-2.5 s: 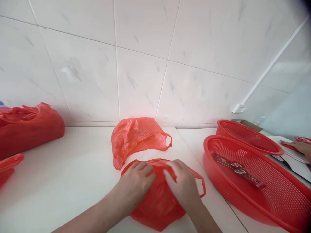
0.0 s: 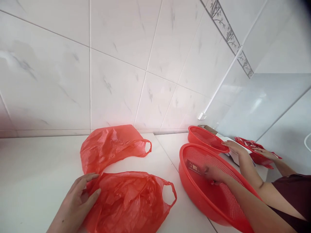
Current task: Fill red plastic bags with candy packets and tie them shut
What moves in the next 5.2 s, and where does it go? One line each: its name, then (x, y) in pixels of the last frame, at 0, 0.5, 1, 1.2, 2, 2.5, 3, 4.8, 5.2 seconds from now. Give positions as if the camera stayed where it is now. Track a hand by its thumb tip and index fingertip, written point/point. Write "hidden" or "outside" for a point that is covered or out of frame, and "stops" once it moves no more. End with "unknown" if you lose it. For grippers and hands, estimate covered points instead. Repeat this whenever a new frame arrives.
red plastic bag: (129, 202) (128, 203) (131, 209) (128, 214) (134, 212) (130, 196) (127, 188) (106, 212) (116, 217)
bunch of dark red candy packets: hidden hidden (186, 156) (150, 192) (134, 196) hidden hidden hidden hidden
left hand: (96, 186)/(96, 176) (98, 185)/(99, 176) (101, 189)/(102, 179) (100, 192)/(102, 181) (110, 213)/(101, 200) (86, 188)/(85, 197) (71, 170)/(68, 169) (46, 157)/(43, 171) (72, 157)/(68, 135)

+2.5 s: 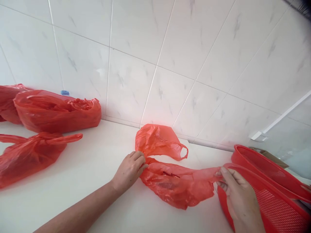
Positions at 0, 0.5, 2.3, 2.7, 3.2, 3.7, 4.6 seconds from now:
red plastic bag: (175, 184) (179, 174) (178, 179) (184, 186) (179, 192) (183, 190) (182, 193)
left hand: (145, 163)/(144, 169) (148, 146)/(146, 145) (150, 133)/(146, 140) (168, 136)/(169, 123) (170, 147)/(177, 147) (186, 187)/(182, 140) (172, 190)/(171, 191)
right hand: (221, 169)/(220, 172) (222, 147)/(221, 147) unknown

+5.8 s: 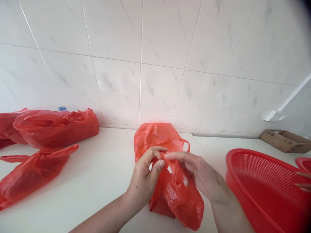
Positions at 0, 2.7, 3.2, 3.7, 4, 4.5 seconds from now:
red plastic bag: (177, 195) (170, 197) (162, 191) (79, 164) (74, 166) (74, 166)
red plastic bag: (156, 137) (156, 137) (156, 137) (156, 137) (156, 137) (167, 136)
right hand: (183, 156)/(169, 166) (187, 174)/(187, 183) unknown

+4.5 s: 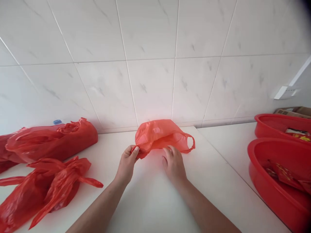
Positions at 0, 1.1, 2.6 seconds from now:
red plastic bag: (161, 136) (162, 154) (145, 147)
left hand: (139, 148)/(141, 153) (147, 159)/(146, 148) (180, 177)/(179, 177)
right hand: (166, 156)/(163, 149) (164, 151)/(164, 152) (204, 164)/(200, 157)

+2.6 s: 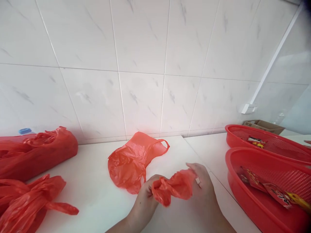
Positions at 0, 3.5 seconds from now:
red plastic bag: (174, 186) (180, 210)
left hand: (168, 190)/(167, 190) (155, 196)/(160, 193)
right hand: (190, 174)/(187, 167) (195, 195)/(185, 187)

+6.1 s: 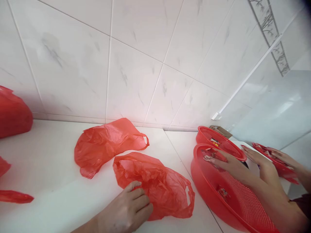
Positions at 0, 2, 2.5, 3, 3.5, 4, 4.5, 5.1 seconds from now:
red plastic bag: (155, 184) (156, 185) (153, 185) (155, 185) (152, 187) (155, 189) (150, 175) (137, 192)
bunch of red and yellow candy packets: (212, 157) (153, 180) (153, 180) (153, 180) (153, 180) (153, 180) (148, 181) (135, 184)
small red candy packet: (223, 192) hidden hidden (217, 169) (151, 196) (151, 196) hidden hidden
left hand: (149, 206)/(147, 215) (151, 218)/(154, 221) (148, 215)/(153, 219) (149, 217)/(152, 221) (150, 220)/(151, 223) (124, 172)/(124, 148) (99, 130)/(100, 121) (99, 146)/(92, 146)

